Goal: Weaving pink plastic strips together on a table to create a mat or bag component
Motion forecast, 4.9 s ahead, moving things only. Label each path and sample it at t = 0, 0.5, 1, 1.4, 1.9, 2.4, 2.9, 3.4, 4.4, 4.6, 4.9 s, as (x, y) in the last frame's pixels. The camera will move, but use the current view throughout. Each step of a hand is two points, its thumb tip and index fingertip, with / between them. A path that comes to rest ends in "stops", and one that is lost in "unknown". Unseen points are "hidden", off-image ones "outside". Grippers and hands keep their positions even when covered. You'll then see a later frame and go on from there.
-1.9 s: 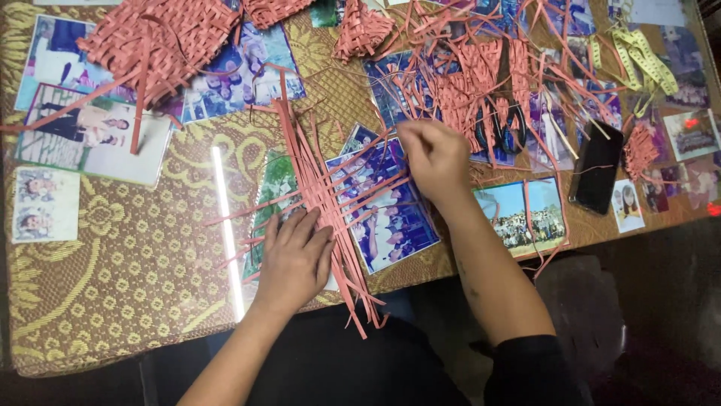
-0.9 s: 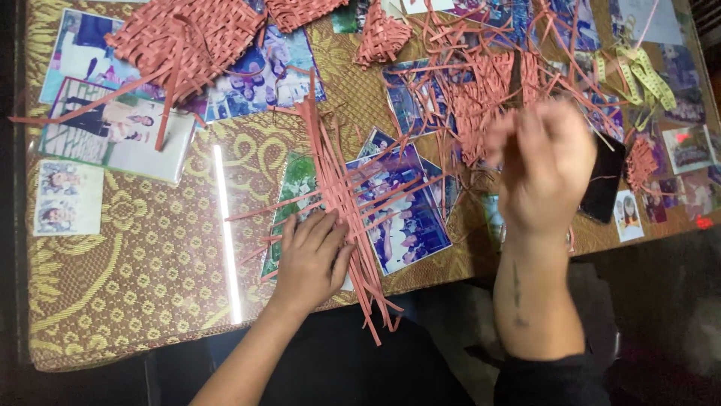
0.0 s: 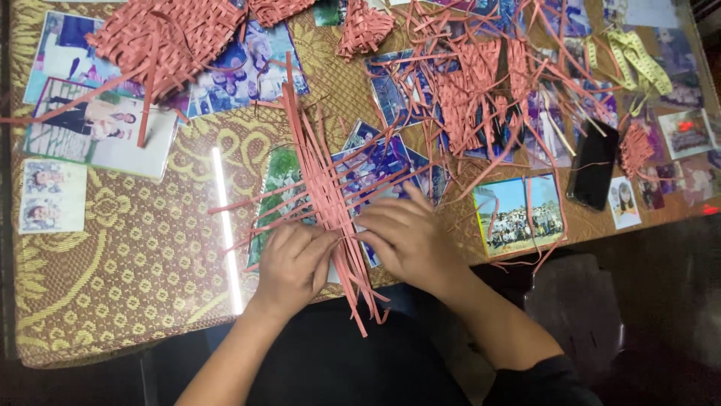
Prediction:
pink plastic strip: (377, 229) (369, 237) (365, 242) (366, 243) (373, 247) (367, 245) (365, 244) (362, 244) (359, 249) stops
left hand: (335, 242)/(338, 234) (345, 249)/(347, 234) (345, 249)/(346, 238) (344, 247)/(347, 237) (345, 251)/(345, 240) (345, 252)/(344, 242) (343, 253)/(340, 246) (340, 257)/(342, 245) (337, 267)/(337, 249) (339, 269)/(340, 249) (344, 267)/(342, 249)
right hand: (358, 233)/(354, 224) (375, 237)/(374, 240) (369, 243)/(377, 247) (368, 244)/(376, 246) (376, 248)/(380, 250) (370, 246)/(371, 245) (368, 242)/(370, 240) (365, 244)/(367, 243) (363, 250)/(371, 250) (362, 249)/(364, 249) (362, 250)/(362, 249)

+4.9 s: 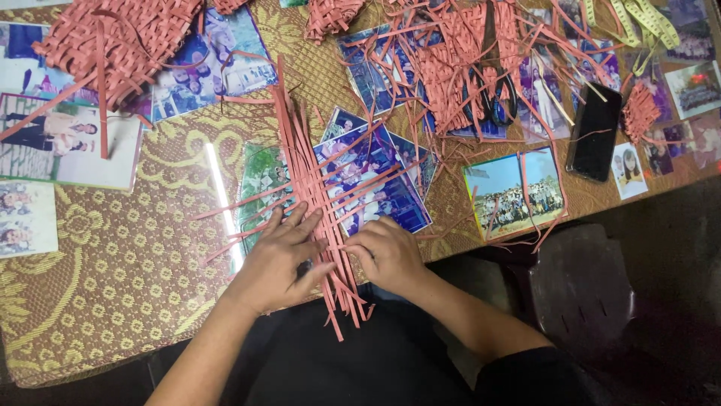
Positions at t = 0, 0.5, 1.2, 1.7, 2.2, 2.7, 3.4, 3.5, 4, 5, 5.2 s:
left hand: (328, 267)/(327, 248) (324, 259)/(326, 246) (325, 257)/(325, 242) (329, 268)/(323, 245) (332, 272)/(318, 245) (321, 278)/(319, 245) (323, 277)/(319, 245) (320, 274)/(319, 245) (330, 257)/(321, 247) (326, 257)/(321, 233) (326, 257)/(321, 227)
right hand: (347, 247)/(348, 246) (347, 245)/(349, 247) (343, 249)/(343, 249) (329, 262)/(340, 242) (336, 269)/(340, 247) (343, 255)/(344, 249) (337, 259)/(341, 246) (338, 255)/(341, 246) (340, 252)/(343, 247) (340, 258)/(340, 248) (337, 259)/(335, 246)

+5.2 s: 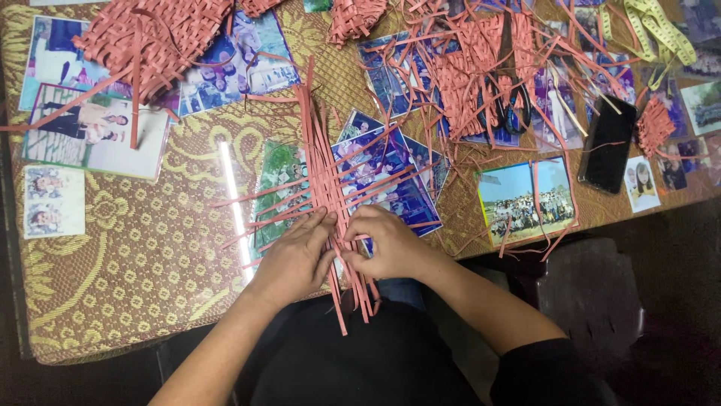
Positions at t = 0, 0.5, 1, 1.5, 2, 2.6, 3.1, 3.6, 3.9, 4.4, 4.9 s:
left hand: (339, 253)/(335, 224) (335, 254)/(334, 223) (323, 270)/(334, 218) (332, 279)/(338, 225) (330, 267)/(338, 223) (326, 254)/(339, 224) (321, 248)/(338, 220) (327, 250)/(340, 228) (332, 251)/(338, 237) stops
right hand: (350, 256)/(348, 243) (366, 237)/(362, 237) (356, 238)/(355, 239) (359, 236)/(356, 236) (359, 235)/(357, 235) (359, 234)/(357, 236) (358, 234)/(357, 236) (348, 240)/(349, 239) (379, 233)/(379, 230) (353, 236)/(356, 234) (351, 234)/(352, 236)

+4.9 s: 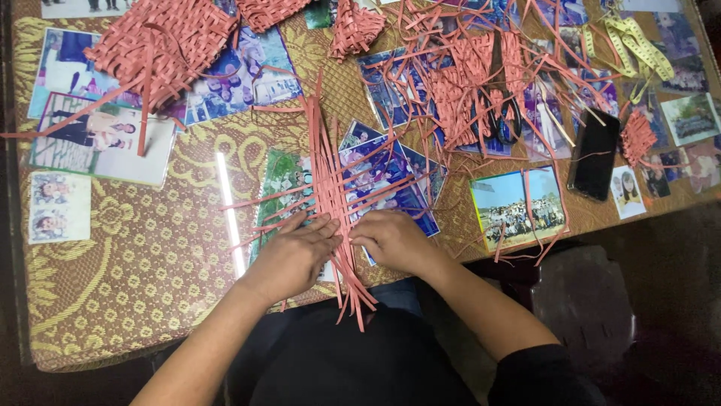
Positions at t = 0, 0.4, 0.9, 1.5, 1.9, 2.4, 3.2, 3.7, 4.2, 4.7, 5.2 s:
pink strip weaving in progress: (330, 203) (330, 204) (331, 198) (330, 194) (330, 195) (332, 194) (315, 202) (316, 205) (307, 207) stops
pink plastic strip: (344, 240) (346, 239) (341, 229) (339, 224) (339, 224) hidden hidden hidden hidden hidden hidden
left hand: (331, 257)/(338, 244) (330, 263)/(333, 232) (325, 256)/(325, 234) (321, 244)/(326, 232) (311, 253)/(330, 229) (326, 241)/(330, 222) (318, 220)/(322, 205) (318, 222)/(323, 210) (299, 234)/(298, 221) (315, 233)/(298, 225) (317, 233)/(295, 225)
right hand: (352, 239)/(353, 241) (359, 237)/(354, 235) (356, 233)/(350, 233) (355, 228)/(347, 228) (360, 221)/(349, 223) (354, 211)/(348, 205) (331, 211)/(328, 206) (327, 214)/(330, 214) (332, 213)/(323, 199) (330, 217)/(328, 207) (329, 218)/(327, 212)

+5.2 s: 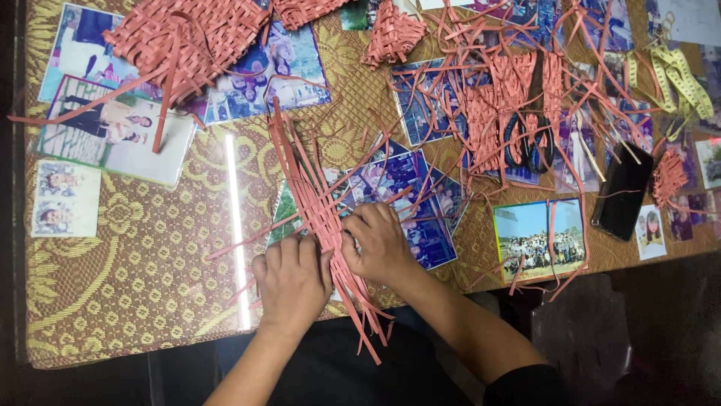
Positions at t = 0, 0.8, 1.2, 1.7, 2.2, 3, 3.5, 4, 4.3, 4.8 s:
pink strip weaving in progress: (323, 228) (321, 228) (322, 227) (321, 226) (323, 226) (319, 211) (314, 211) (317, 206) (316, 207) (312, 197)
left hand: (333, 252)/(310, 240) (331, 256)/(311, 246) (325, 249)/(303, 237) (324, 248)/(301, 235) (328, 248)/(308, 236) (324, 221)/(306, 207) (319, 223)/(298, 212) (318, 219)/(308, 209) (304, 213)/(295, 199) (311, 203)/(287, 179)
right hand: (346, 236)/(345, 229) (348, 241)/(339, 237) (345, 241)/(335, 218) (340, 237)/(333, 220) (342, 231)/(341, 226) (333, 218)/(326, 199) (330, 220)/(324, 203) (331, 206)/(329, 200) (328, 191)/(321, 177) (324, 197)/(315, 168)

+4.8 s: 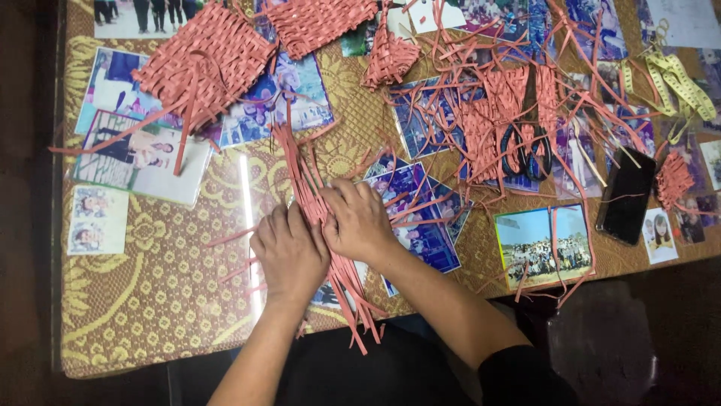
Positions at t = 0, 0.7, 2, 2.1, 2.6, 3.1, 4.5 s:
pink strip weaving in progress: (319, 220) (320, 218) (337, 242) (338, 242) (340, 242) (337, 240) (348, 262)
pink plastic strip: hidden hidden (533, 177) (537, 175) (617, 142) (660, 90) (380, 294)
left hand: (318, 225)/(295, 204) (320, 227)/(304, 216) (348, 256)/(339, 226) (349, 255)/(341, 227) (352, 255)/(344, 227) (350, 261)/(340, 232) (359, 289)/(372, 293)
right hand: (330, 219)/(321, 192) (334, 219)/(333, 206) (537, 181)/(541, 171) (536, 181)/(538, 173) (653, 137)/(644, 135) (658, 152)/(635, 127) (393, 316)/(383, 291)

